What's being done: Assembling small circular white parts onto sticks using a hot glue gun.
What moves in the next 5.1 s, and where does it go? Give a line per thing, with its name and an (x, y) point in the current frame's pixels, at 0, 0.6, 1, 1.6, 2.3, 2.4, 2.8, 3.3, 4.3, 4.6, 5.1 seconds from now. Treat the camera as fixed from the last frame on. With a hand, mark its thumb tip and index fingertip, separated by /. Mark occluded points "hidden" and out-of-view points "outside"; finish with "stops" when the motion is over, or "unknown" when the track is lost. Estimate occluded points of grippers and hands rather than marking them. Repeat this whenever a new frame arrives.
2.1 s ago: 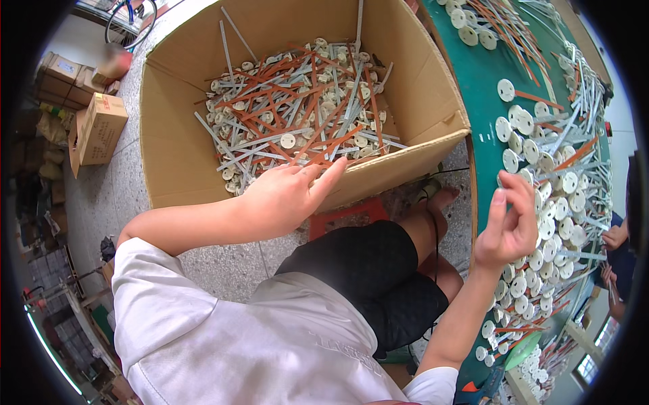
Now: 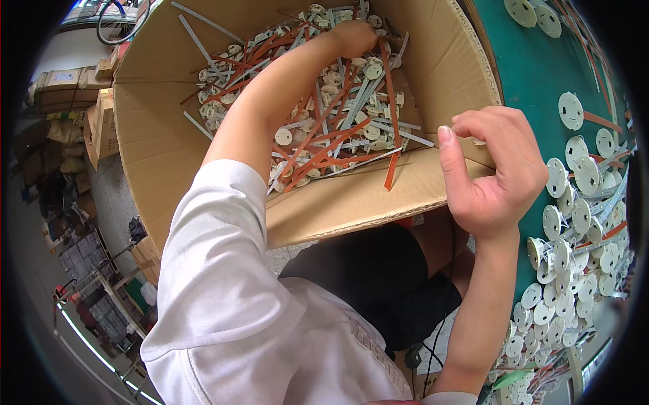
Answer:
white twist tie: hidden hidden hidden (350, 20) (448, 139) (454, 141) (458, 135) (470, 124) (474, 123) (472, 121) (468, 126)
left hand: (360, 43)/(361, 46) (360, 51)/(361, 50) (357, 52)/(363, 53) (340, 44)/(332, 38) (417, 115)/(425, 106) (412, 121)/(419, 112) (413, 122)/(419, 113) (337, 122)/(338, 108) (345, 150)/(352, 139) (346, 151)/(349, 140) (272, 173)/(274, 166)
right hand: (454, 131)/(466, 133) (456, 131)/(465, 136) (455, 131)/(466, 135) (456, 123)/(470, 96) (441, 130)/(442, 113) (442, 129)/(448, 130) (461, 126)/(464, 144) (479, 119)/(474, 141) (481, 116)/(476, 142) (480, 114)/(475, 136) (476, 123)/(463, 125)

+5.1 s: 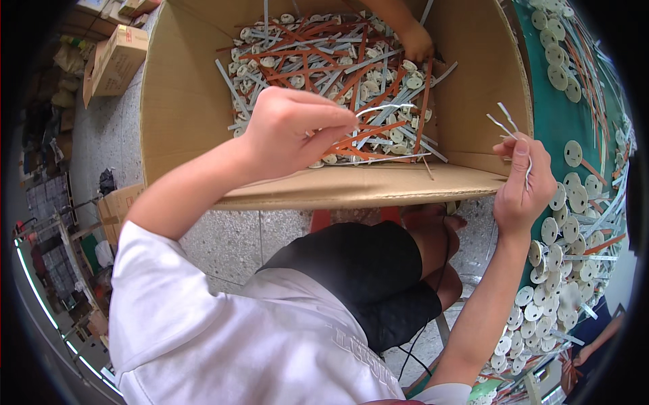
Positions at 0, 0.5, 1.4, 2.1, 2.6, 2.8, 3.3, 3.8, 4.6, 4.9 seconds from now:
white twist tie: (381, 107) (310, 180) hidden hidden hidden hidden hidden hidden hidden hidden
white twist tie: hidden hidden hidden hidden hidden (557, 131) (557, 131) (557, 131) (624, 273) (565, 374)
left hand: (348, 127)/(357, 121) (339, 181)/(353, 168) (305, 160)/(331, 119) (293, 165)/(319, 117) (338, 202)/(343, 183) (337, 199)/(343, 187) (334, 205)/(343, 195) (334, 200)/(346, 191) (333, 202)/(340, 184) (324, 194)/(345, 166)
right hand: (524, 138)/(511, 139) (379, 141)/(388, 135) (536, 379)/(532, 380) (548, 371)/(551, 375) unknown

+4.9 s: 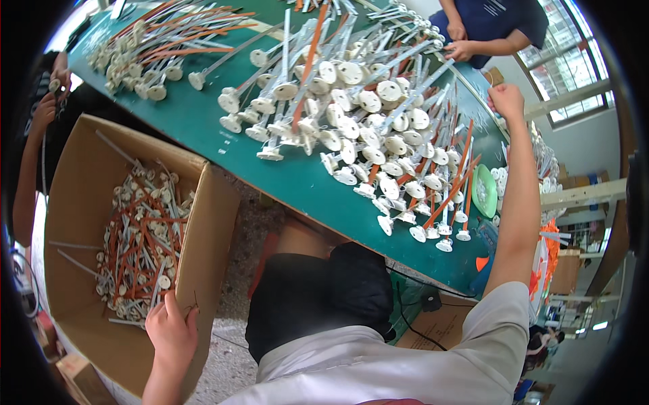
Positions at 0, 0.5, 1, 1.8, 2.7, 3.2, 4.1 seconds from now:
left hand: (195, 315)/(177, 295) (196, 312)/(178, 296) (201, 313)/(191, 308) (133, 312)/(133, 310) (185, 340)/(184, 334) (199, 340)/(196, 339) (203, 339)/(201, 340)
right hand: (489, 89)/(490, 93) (505, 24)/(499, 29) (162, 211)/(171, 211) (175, 192)/(181, 192) (184, 183)/(188, 182) (182, 184)/(184, 183) (181, 187)/(182, 186)

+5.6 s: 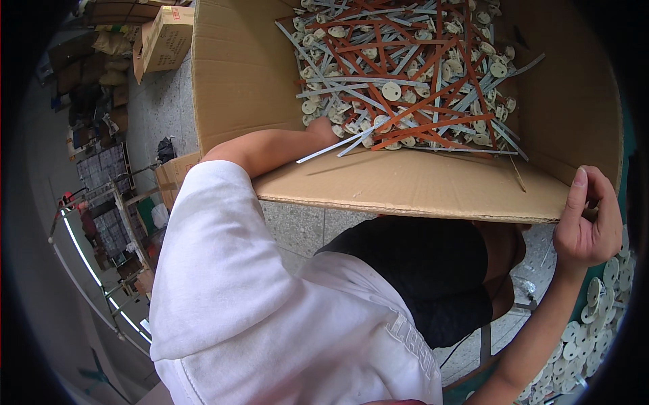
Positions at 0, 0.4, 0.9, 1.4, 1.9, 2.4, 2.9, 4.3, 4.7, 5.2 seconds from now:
white twist tie: hidden hidden hidden hidden (325, 137) (366, 93) (508, 287) hidden hidden hidden
left hand: (346, 132)/(330, 131) (337, 136)/(325, 130) (326, 132)/(325, 132) (345, 135)/(339, 131) (312, 140)/(310, 134) (348, 94)/(332, 71) (410, 216)/(464, 188) (429, 131)/(414, 134) (325, 90)/(329, 84) (329, 107)/(331, 103)
right hand: (586, 167)/(590, 166) (587, 166)/(588, 162) (587, 167)/(589, 166) (587, 167)/(589, 168) (587, 160)/(588, 168) (493, 145)/(510, 114) (508, 309)/(509, 310) (590, 287)/(597, 288) (560, 125)/(563, 129) (568, 138)/(571, 139)

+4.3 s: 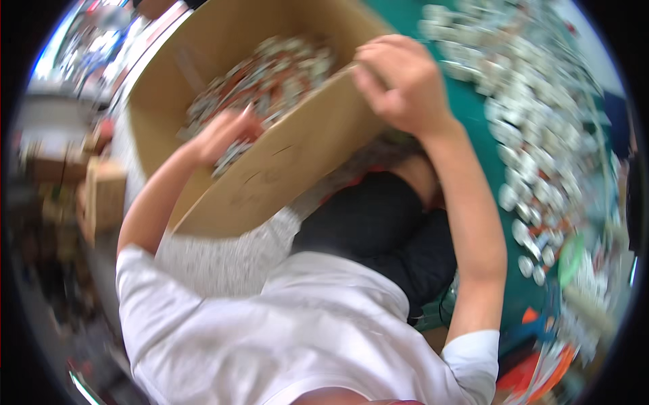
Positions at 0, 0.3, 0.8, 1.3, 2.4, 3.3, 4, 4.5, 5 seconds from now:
white twist tie: hidden hidden hidden hidden (258, 117) (280, 104) (281, 100) (282, 116) hidden
left hand: (254, 123)/(260, 137) (222, 168)/(222, 164) (237, 186)/(237, 183) (244, 193)/(242, 192) (239, 151)/(235, 148) (235, 215)/(249, 209) (189, 148)/(186, 154) (151, 133)/(140, 130) (161, 137)/(145, 137)
right hand: (364, 60)/(369, 54) (299, 58)/(310, 58) (316, 57)/(323, 55) (320, 58)/(325, 57) (258, 111)/(267, 111) (274, 94)/(280, 93) (273, 90)/(281, 90) (268, 89)/(272, 90) unknown

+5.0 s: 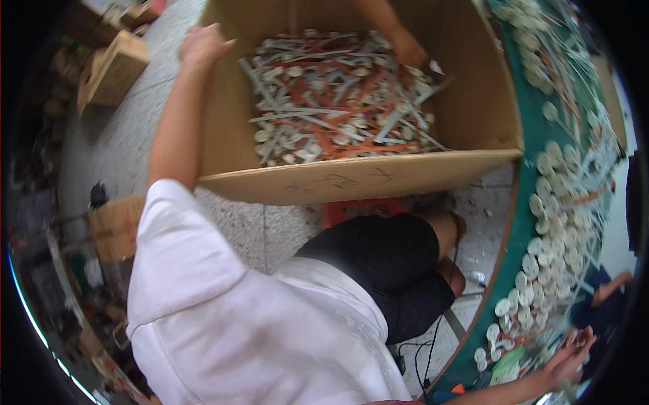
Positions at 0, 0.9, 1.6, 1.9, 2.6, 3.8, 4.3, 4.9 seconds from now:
left hand: (232, 41)/(213, 30) (207, 43)/(203, 22) (220, 47)/(203, 32) (223, 45)/(206, 31) (222, 48)/(202, 34) (286, 83)/(304, 64) (320, 119)/(318, 118) (332, 103)/(332, 95)
right hand: (597, 339)/(596, 325) (563, 353)/(565, 356) (525, 228)/(527, 221) (515, 105)/(505, 113) (497, 142)/(492, 142) stops

